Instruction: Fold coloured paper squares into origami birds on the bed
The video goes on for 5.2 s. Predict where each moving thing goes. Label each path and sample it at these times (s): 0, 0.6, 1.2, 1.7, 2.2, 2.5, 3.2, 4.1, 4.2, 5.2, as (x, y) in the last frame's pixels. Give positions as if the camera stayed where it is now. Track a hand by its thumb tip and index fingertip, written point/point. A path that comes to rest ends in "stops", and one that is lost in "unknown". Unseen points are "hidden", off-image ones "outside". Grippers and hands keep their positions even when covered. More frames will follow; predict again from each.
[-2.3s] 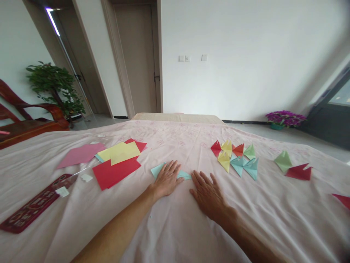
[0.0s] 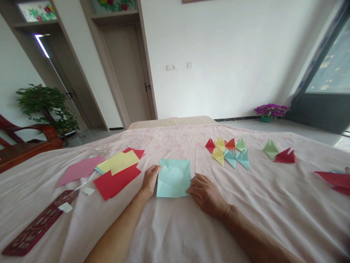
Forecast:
light blue paper square: (174, 178) (175, 178) (177, 179) (182, 184) (187, 189) (192, 184) (188, 190) stops
left hand: (162, 167)/(161, 171) (163, 167)/(161, 170) (164, 168)/(162, 172) (169, 171)/(168, 173) (177, 170)/(174, 174) (176, 172)/(175, 169) (176, 181)/(179, 175) (175, 178)/(178, 172) stops
right hand: (192, 191)/(187, 196) (192, 193)/(190, 197) (193, 185)/(194, 178) (199, 179)/(202, 164) (199, 177)/(197, 168) (200, 173)/(198, 171) (196, 179)/(188, 174) (195, 187)/(185, 183) stops

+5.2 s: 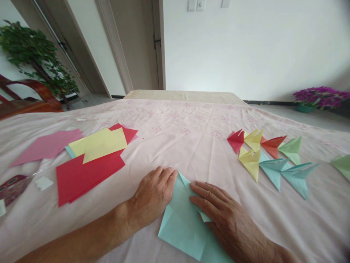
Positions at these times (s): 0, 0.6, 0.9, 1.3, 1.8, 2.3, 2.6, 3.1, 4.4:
light blue paper square: (188, 220) (188, 220) (188, 221) (194, 224) (195, 223) (196, 224) (196, 225) (195, 224) (199, 225)
left hand: (171, 185)/(179, 174) (171, 186)/(183, 175) (172, 188)/(183, 175) (172, 187)/(183, 176) (171, 186)/(182, 176) (171, 185)/(182, 176) (176, 187)/(183, 176) (178, 186)/(185, 177) (198, 228)/(197, 190)
right hand: (209, 215)/(189, 202) (209, 215)/(190, 203) (210, 215)/(190, 201) (224, 211)/(199, 197) (223, 207)/(202, 197) (215, 210)/(199, 201) (214, 214)/(199, 203) (213, 219)/(199, 210) (226, 222)/(201, 207)

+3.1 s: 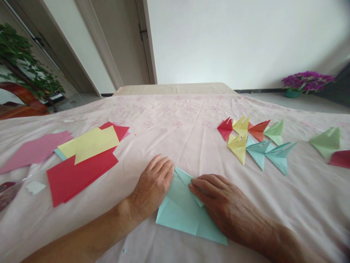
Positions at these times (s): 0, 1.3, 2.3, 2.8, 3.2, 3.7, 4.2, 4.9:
left hand: (171, 175)/(176, 166) (190, 210)/(188, 177) (186, 199)/(178, 171) (185, 199)/(176, 170) (185, 198)/(176, 172) (185, 198)/(177, 173) (185, 203)/(179, 172) (167, 184)/(177, 174)
right hand: (202, 200)/(190, 194) (212, 201)/(190, 190) (183, 169)/(172, 167) (182, 168)/(170, 165) (178, 170)/(171, 168) (187, 167)/(174, 156) (194, 187)/(186, 167) (199, 240)/(179, 209)

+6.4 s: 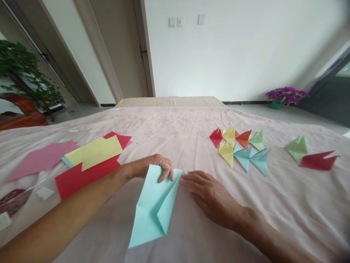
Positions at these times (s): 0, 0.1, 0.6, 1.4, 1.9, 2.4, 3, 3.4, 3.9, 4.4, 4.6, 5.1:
light blue paper square: (156, 203) (159, 199) (153, 200) (162, 172) (162, 172) (162, 175) (162, 176) (162, 175) (161, 175) (161, 175) (161, 173) (162, 171)
left hand: (170, 181)/(160, 184) (171, 176)/(165, 180) (164, 178)/(162, 164) (181, 171)/(181, 172) (182, 173)/(185, 173) (181, 176)/(187, 175) (181, 177)/(186, 177) (181, 179)/(188, 177) (181, 179)/(188, 177) (181, 178)/(186, 176) (180, 175)/(185, 173) (179, 172)/(183, 171)
right hand: (192, 192)/(179, 184) (188, 197)/(175, 189) (187, 186)/(177, 181) (200, 194)/(192, 192) (203, 198)/(194, 191) (203, 199)/(195, 192) (204, 199)/(194, 191) (204, 198)/(194, 190) (205, 195)/(195, 187) (202, 193)/(191, 182) (201, 193)/(192, 182) (199, 189)/(191, 180)

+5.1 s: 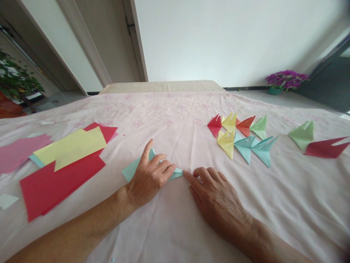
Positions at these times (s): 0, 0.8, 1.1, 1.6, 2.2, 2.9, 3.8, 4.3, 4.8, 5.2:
light blue paper square: (151, 168) (157, 173) (152, 167) (152, 165) (152, 164) stops
left hand: (172, 168)/(177, 167) (164, 159)/(169, 156) (172, 168)/(180, 164) (172, 166)/(179, 164) (178, 165)/(179, 166) (177, 165)/(179, 167) (181, 165)/(182, 168) (179, 166)/(180, 168) (179, 165)/(178, 169) (181, 165)/(181, 166)

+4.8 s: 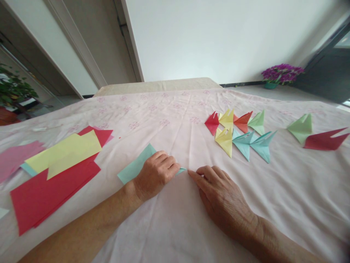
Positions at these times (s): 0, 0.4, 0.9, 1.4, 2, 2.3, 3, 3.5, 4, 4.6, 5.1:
light blue paper square: (147, 166) (147, 165) (147, 165) (147, 166) (146, 168) (146, 168) (154, 177) (154, 176) (152, 176) (153, 173) (155, 172)
left hand: (176, 166)/(176, 170) (178, 166)/(178, 167) (179, 165)/(179, 167) (179, 167)/(181, 167) (178, 169)/(182, 169) (178, 169)/(181, 169) (166, 164)/(171, 164) (155, 165)/(164, 164) (149, 164)/(156, 162) (143, 169)/(153, 167) (149, 178)/(147, 169)

